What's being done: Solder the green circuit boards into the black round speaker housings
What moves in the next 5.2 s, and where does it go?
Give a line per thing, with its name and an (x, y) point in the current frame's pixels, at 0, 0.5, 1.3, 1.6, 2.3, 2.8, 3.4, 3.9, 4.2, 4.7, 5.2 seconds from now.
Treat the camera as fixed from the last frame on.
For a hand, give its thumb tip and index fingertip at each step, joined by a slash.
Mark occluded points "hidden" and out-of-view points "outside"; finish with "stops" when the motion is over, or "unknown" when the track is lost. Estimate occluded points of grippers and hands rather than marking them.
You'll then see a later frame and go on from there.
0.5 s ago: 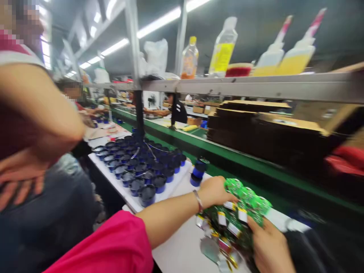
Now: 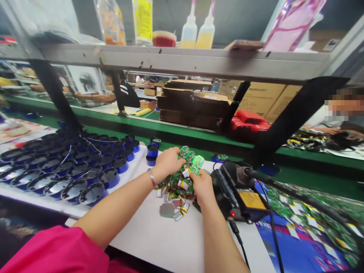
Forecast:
bunch of green circuit boards with batteries: (185, 171) (182, 164) (193, 169) (195, 169) (191, 170) (187, 171) (187, 177) (187, 170) stops
left hand: (184, 160)/(180, 159) (186, 157)/(183, 155) (190, 165)/(185, 167) (190, 165)/(187, 165) (197, 167)/(189, 158) (196, 164)/(187, 165) (194, 170)/(194, 164) (194, 168)/(190, 159) (195, 166)/(193, 160) (192, 169)/(197, 156) (189, 170)/(188, 164)
right hand: (191, 170)/(189, 169) (191, 166)/(194, 166) (190, 171)/(193, 171) (193, 170)/(197, 173) (185, 175)/(189, 165) (183, 176)/(185, 171) (183, 176)/(185, 171) (182, 181)/(183, 172) (182, 180)/(186, 171) (186, 179)/(188, 171) (189, 176)/(192, 170)

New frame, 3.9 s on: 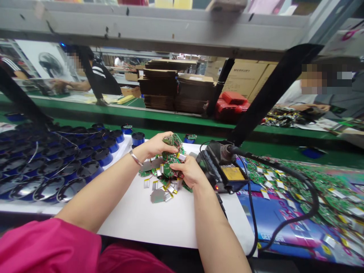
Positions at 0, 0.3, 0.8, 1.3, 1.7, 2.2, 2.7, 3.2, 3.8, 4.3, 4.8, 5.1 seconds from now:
bunch of green circuit boards with batteries: (173, 154) (175, 153) (175, 153) (175, 154) (177, 154) (182, 153) (183, 155) (180, 156) (176, 160) (177, 165) (166, 153) (166, 153)
small stack of round green circuit boards: hidden hidden hidden hidden hidden hidden hidden hidden hidden hidden (158, 163) (162, 149)
left hand: (179, 151)/(175, 143) (180, 149)/(178, 143) (178, 153)/(182, 140) (175, 154)/(174, 148) (174, 156)/(173, 147) (176, 152)/(176, 147) (177, 152)/(182, 147) (178, 153)/(184, 150) (173, 152)/(180, 148) (179, 159)/(183, 143) (151, 172)/(150, 165) (151, 156)/(147, 157)
right hand: (168, 165)/(170, 157) (169, 164)/(172, 155) (172, 163)/(175, 155) (176, 159)/(178, 154) (178, 160)/(179, 156) (180, 159)/(183, 157) (181, 158)/(183, 155) (180, 157)/(182, 152) (184, 158)/(185, 154) (191, 161)/(195, 151) (174, 170)/(172, 155) (171, 155)/(172, 146)

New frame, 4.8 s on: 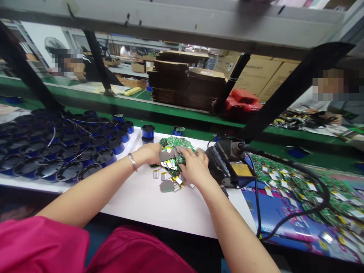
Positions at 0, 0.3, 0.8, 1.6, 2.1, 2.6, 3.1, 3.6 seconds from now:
small stack of round green circuit boards: (168, 155) (174, 143) (182, 150) (191, 154) (190, 158) (195, 173) (189, 179) (207, 217)
left hand: (161, 164)/(160, 156) (164, 148)/(160, 149) (178, 155)/(178, 154) (186, 159)/(190, 144) (186, 153)/(189, 149) (194, 163)/(193, 159) (189, 171)/(194, 161) (179, 161)/(179, 155)
right hand: (183, 163)/(182, 149) (182, 149)/(183, 140) (184, 152)/(184, 146) (199, 158)/(191, 154) (192, 174)/(201, 153) (196, 164)/(197, 157) (196, 172)/(194, 170) (208, 209)/(205, 198)

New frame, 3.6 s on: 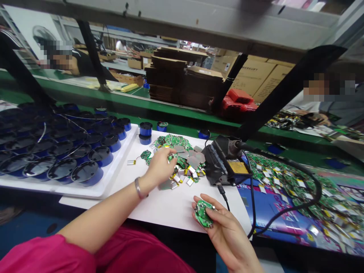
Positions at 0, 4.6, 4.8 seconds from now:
left hand: (177, 159)/(177, 153) (170, 133)/(172, 136) (169, 132)/(171, 136)
right hand: (205, 206)/(203, 195) (308, 239)/(281, 215) (191, 172)/(200, 157)

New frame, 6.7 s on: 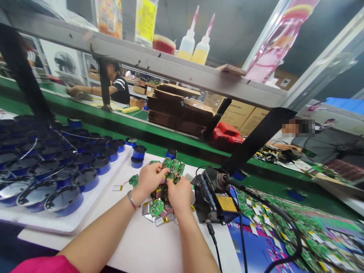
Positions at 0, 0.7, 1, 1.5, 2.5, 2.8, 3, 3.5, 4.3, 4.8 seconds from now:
bunch of green circuit boards with batteries: (170, 179) (165, 182) (161, 188) (164, 189) (164, 180) (166, 179) (167, 181) (168, 182) (170, 178) (171, 176)
left hand: (169, 169)/(161, 175) (171, 169)/(166, 157) (170, 172)/(170, 170) (170, 176)/(172, 171) (168, 172)/(167, 163) (168, 171)/(169, 166) (168, 173)/(171, 171) (171, 178)/(173, 176) (168, 174)/(170, 166) (169, 169)/(166, 161)
right hand: (169, 179)/(171, 181) (161, 183)/(162, 173) (154, 191)/(155, 186) (157, 190)/(159, 184) (157, 188)/(162, 188) (159, 186)/(165, 187) (160, 184)/(165, 186) (165, 176)/(167, 182) (171, 176)/(172, 177) (180, 172)/(179, 173)

